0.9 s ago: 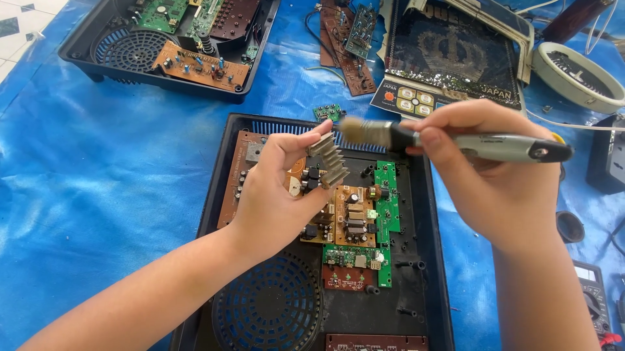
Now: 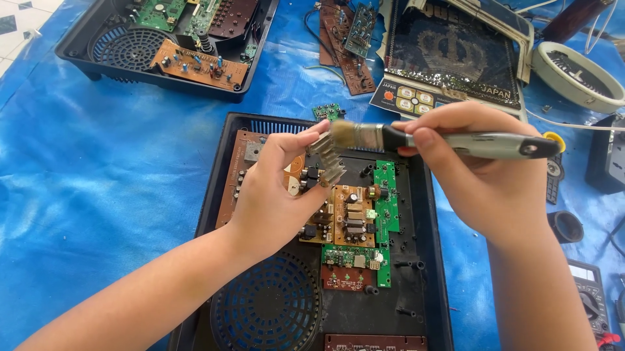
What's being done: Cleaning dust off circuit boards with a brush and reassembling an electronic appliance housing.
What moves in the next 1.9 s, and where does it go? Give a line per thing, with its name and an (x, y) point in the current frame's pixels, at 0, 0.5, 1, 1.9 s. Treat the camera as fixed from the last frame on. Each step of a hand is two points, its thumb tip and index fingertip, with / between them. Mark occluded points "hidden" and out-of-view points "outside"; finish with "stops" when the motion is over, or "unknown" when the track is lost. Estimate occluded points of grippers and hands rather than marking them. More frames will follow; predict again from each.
paintbrush with grey and black handle: (445, 141) (445, 158) (447, 140) (448, 150)
right hand: (419, 131)/(411, 130) (421, 145)/(408, 141) (421, 133)/(411, 132) (426, 141)/(413, 137)

